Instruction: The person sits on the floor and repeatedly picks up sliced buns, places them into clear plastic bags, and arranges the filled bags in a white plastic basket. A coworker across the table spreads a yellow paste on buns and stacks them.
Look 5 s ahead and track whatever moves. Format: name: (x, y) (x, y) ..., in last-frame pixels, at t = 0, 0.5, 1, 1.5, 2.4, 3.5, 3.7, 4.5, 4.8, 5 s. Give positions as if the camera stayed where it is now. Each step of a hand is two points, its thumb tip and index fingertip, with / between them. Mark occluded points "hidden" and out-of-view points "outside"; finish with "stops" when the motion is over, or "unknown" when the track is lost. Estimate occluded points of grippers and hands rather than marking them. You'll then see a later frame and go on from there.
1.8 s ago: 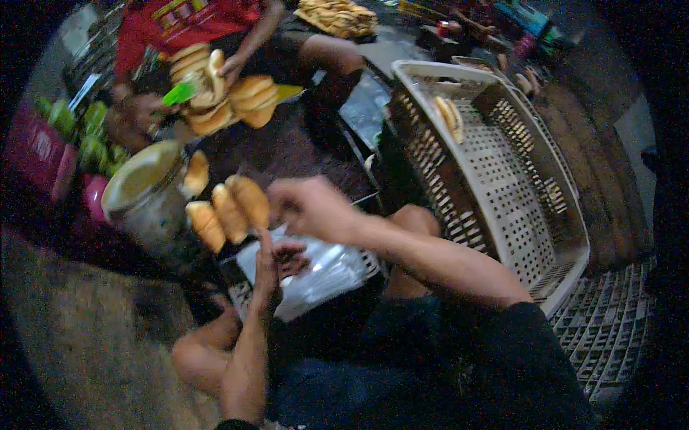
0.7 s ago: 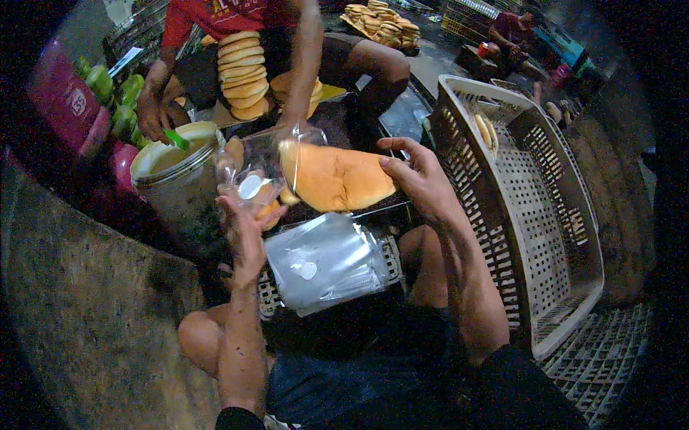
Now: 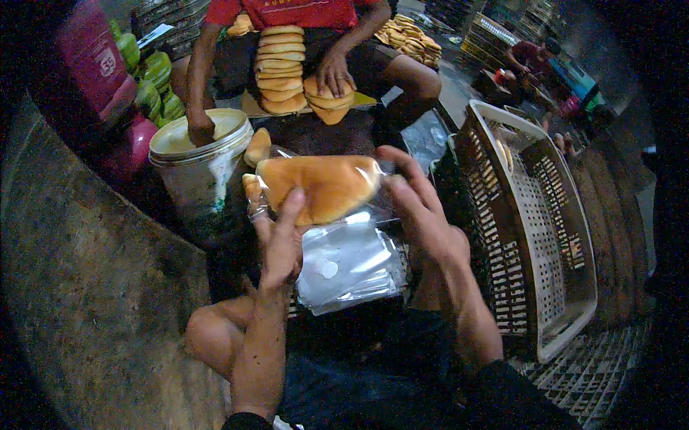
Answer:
golden filled bun: (319, 188) (452, 88) (520, 167) (520, 167) (520, 167) hidden hidden hidden hidden hidden
golden filled bun: hidden (341, 138) (341, 138) (341, 138) (390, 160) (518, 161) (526, 161) stops
golden filled bun: hidden hidden hidden hidden hidden (346, 134) (346, 134) (368, 173) (409, 183) (403, 175)
clear plastic bag: (321, 188) (451, 89) (520, 165) (520, 165) (520, 165) hidden hidden hidden hidden hidden
clear plastic bag: hidden hidden (340, 224) (337, 200) (346, 167) (514, 159) (526, 159) stops
clear plastic bag: hidden hidden hidden hidden hidden (343, 260) (327, 206) (285, 173) (315, 182) (328, 164)
left hand: (295, 193)/(283, 177) (345, 202)/(347, 202) (358, 241)/(346, 256) (275, 182)/(282, 183) (260, 170)/(277, 157) (361, 260)/(344, 272) (360, 233)/(347, 243) (223, 186)/(227, 185) (241, 180)/(254, 174) (246, 171)/(265, 149)
right hand: (382, 184)/(376, 160) (462, 122)/(468, 91) (411, 169)/(408, 158) (400, 201)/(392, 192) (434, 153)/(424, 131) (472, 156)/(473, 135) (376, 210)/(372, 191) (388, 183)/(394, 172) (455, 172)/(445, 155) (440, 164)/(427, 149)

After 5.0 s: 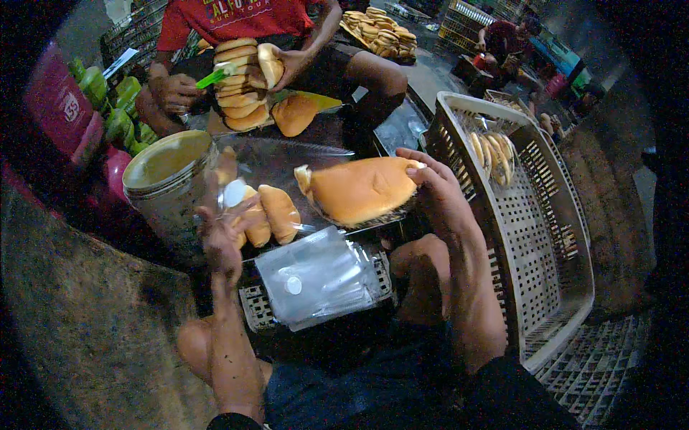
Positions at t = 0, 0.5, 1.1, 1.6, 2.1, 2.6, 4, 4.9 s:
golden filled bun: (360, 189) (232, 213) (530, 124) hidden hidden hidden hidden hidden
golden filled bun: (270, 66) (270, 66) (270, 66) (270, 66) (270, 66) (319, 193) (536, 155) hidden
golden filled bun: hidden hidden hidden hidden (271, 106) (271, 106) (271, 106) (303, 198)
clear plastic bag: (282, 185) (234, 211) (528, 121) hidden hidden hidden hidden hidden
clear plastic bag: hidden hidden (337, 278) (321, 245) (285, 208) (226, 176) (536, 153) hidden
clear plastic bag: hidden hidden hidden hidden hidden hidden (348, 267) (188, 189)
left hand: (198, 206)/(220, 177) (221, 218)/(239, 204) (376, 250)/(354, 247) (338, 254)/(326, 265) (226, 200)/(242, 204) (168, 203)/(193, 182) (334, 282)/(313, 291) (155, 224)/(176, 222)
right hand: (400, 173)/(388, 155) (284, 215)/(287, 189) (526, 131)/(538, 114) (463, 102)/(467, 88) (341, 215)/(332, 227) (333, 200)/(336, 184) (517, 107)/(524, 86) (310, 215)/(325, 200)

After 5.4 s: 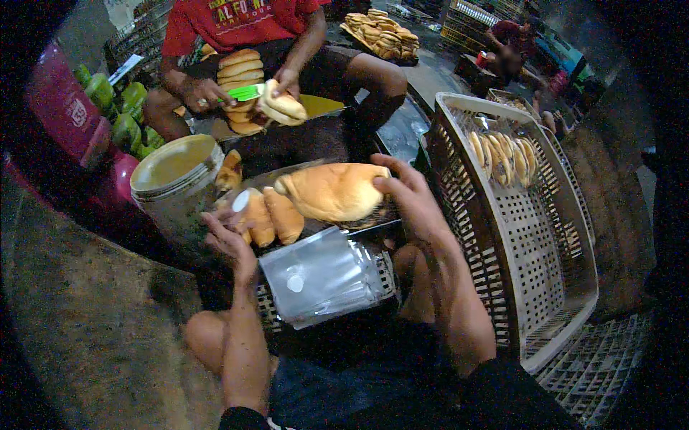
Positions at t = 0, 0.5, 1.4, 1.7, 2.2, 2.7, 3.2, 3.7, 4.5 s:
golden filled bun: (334, 191) (257, 210) (536, 165) hidden hidden hidden hidden hidden hidden
golden filled bun: (282, 105) (282, 105) (282, 105) (282, 105) (318, 180) (363, 201) (250, 195) (512, 155) (498, 201)
clear plastic bag: (291, 196) (258, 210) (537, 163) hidden hidden hidden hidden hidden hidden
clear plastic bag: hidden hidden (298, 237) (325, 239) (248, 206) (238, 209) (257, 196) (507, 151) (498, 201)
clear plastic bag: hidden hidden hidden hidden hidden hidden hidden (315, 271) (323, 206)
left hand: (205, 215)/(223, 201) (231, 220)/(247, 210) (321, 245)/(326, 259) (266, 223)/(278, 226) (183, 229)/(199, 222) (176, 235)/(194, 222) (231, 218)/(240, 209) (341, 274)/(319, 279) (259, 209)/(274, 207)
right hand: (380, 181)/(377, 162) (286, 232)/(277, 195) (330, 236)/(331, 221) (368, 225)/(364, 239) (342, 191)/(346, 167) (394, 175)/(382, 163) (292, 220)/(295, 188) (499, 170)/(514, 150) (369, 216)/(357, 227)

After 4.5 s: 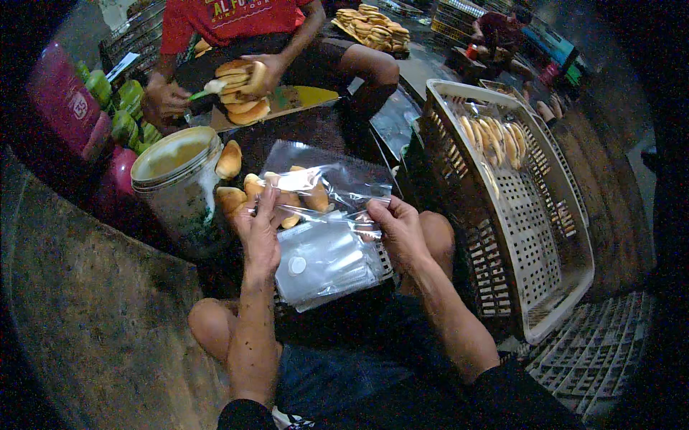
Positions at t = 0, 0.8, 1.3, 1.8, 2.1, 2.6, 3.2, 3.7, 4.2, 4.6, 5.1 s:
golden filled bun: (312, 190) (377, 167) (253, 179) (508, 168) (503, 175) (503, 175) (503, 175) (503, 175) hidden hidden hidden
golden filled bun: (253, 78) (253, 78) (253, 78) (253, 78) (253, 78) (253, 78) (367, 150) (285, 182) (354, 134) (515, 181) (515, 181)
clear plastic bag: (323, 188) (273, 180) (263, 171) (508, 168) (503, 175) (503, 175) (503, 175) (503, 175) hidden hidden hidden
clear plastic bag: hidden hidden hidden (318, 256) (317, 230) (303, 202) (250, 185) (280, 181) (354, 137) (515, 181) (515, 181)
clear plastic bag: hidden hidden hidden hidden hidden hidden hidden hidden hidden (336, 252) (314, 181)
left hand: (263, 190)/(277, 189) (201, 200)/(208, 198) (231, 201)/(237, 193) (347, 260)/(324, 269) (337, 237)/(329, 250) (240, 188)/(250, 194) (183, 206)/(200, 199) (237, 198)/(247, 183) (296, 207)/(305, 208) (340, 257)/(325, 271) (249, 196)/(278, 192)
right hand: (368, 192)/(358, 204) (402, 144)/(395, 136) (285, 191)/(280, 157) (501, 160)/(511, 152) (382, 190)/(386, 168) (350, 192)/(346, 200) (408, 153)/(398, 156) (325, 185)/(324, 182) (388, 158)/(392, 119) (498, 151)/(510, 135) (351, 191)/(350, 197)

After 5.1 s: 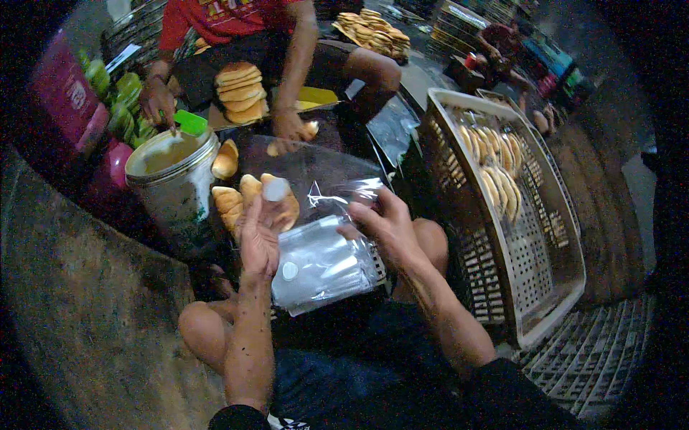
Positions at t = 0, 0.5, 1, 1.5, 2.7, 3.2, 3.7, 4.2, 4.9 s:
golden filled bun: (293, 138) (299, 184) (327, 169) (267, 188) (514, 189) hidden hidden hidden hidden
golden filled bun: hidden hidden hidden (246, 66) (246, 66) (296, 180) (328, 178) (265, 184) (527, 192)
clear plastic bag: (314, 185) (240, 160) (309, 164) (273, 190) (514, 189) hidden hidden hidden hidden
clear plastic bag: hidden hidden hidden hidden (314, 177) (215, 212) (277, 181) (272, 188) (527, 192)
left hand: (246, 197)/(275, 194) (190, 216)/(205, 214) (230, 197)/(242, 178) (244, 211)/(263, 199) (267, 202)/(295, 206) (196, 221)/(214, 214) (233, 202)/(240, 191) (237, 204)/(251, 188) (337, 267)/(322, 278)
right hand: (350, 197)/(349, 202) (309, 219)/(319, 189) (373, 172)/(367, 147) (292, 221)/(287, 176) (350, 195)/(348, 197) (312, 202)/(313, 181) (367, 163)/(358, 146) (290, 210)/(277, 165) (511, 152)/(511, 140)

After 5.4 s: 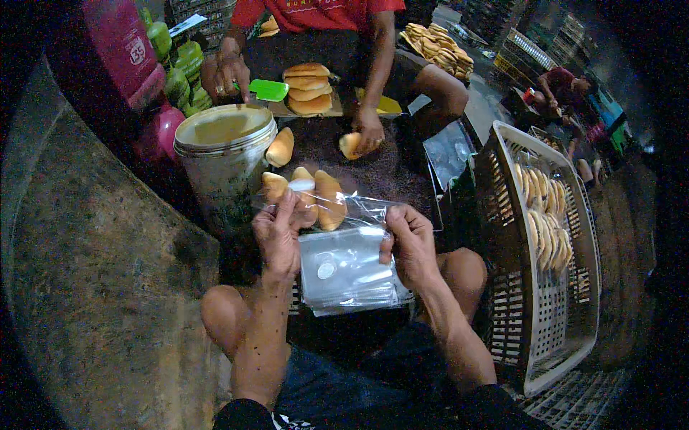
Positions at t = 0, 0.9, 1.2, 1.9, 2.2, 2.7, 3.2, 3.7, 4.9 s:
golden filled bun: (353, 145) (388, 194) (330, 174) (609, 199) (581, 252) hidden hidden hidden hidden
golden filled bun: (329, 200) (329, 200) (329, 200) (329, 200) (329, 200) (329, 200) (387, 186) (354, 198) (582, 260)
clear plastic bag: (328, 210) (342, 182) (325, 175) (609, 199) (581, 252) hidden hidden hidden hidden
clear plastic bag: hidden hidden hidden (341, 265) (366, 257) (340, 191) (307, 187) (357, 195) (582, 260)
clear plastic bag: hidden hidden hidden hidden hidden (349, 268) (349, 268) (349, 268) (330, 234)
left hand: (282, 194)/(296, 196) (271, 188)/(302, 175) (297, 191)/(294, 179) (358, 276)/(336, 274) (371, 250)/(359, 265) (273, 188)/(277, 189) (225, 194)/(247, 190) (303, 200)/(299, 185) (359, 242)/(357, 265)
right hand: (387, 211)/(382, 224) (430, 181)/(418, 161) (381, 189)/(391, 162) (604, 209)/(617, 197) (448, 206)/(448, 172) (391, 208)/(382, 214) (409, 190)/(413, 172) (381, 202)/(377, 184) (378, 244)/(379, 237)

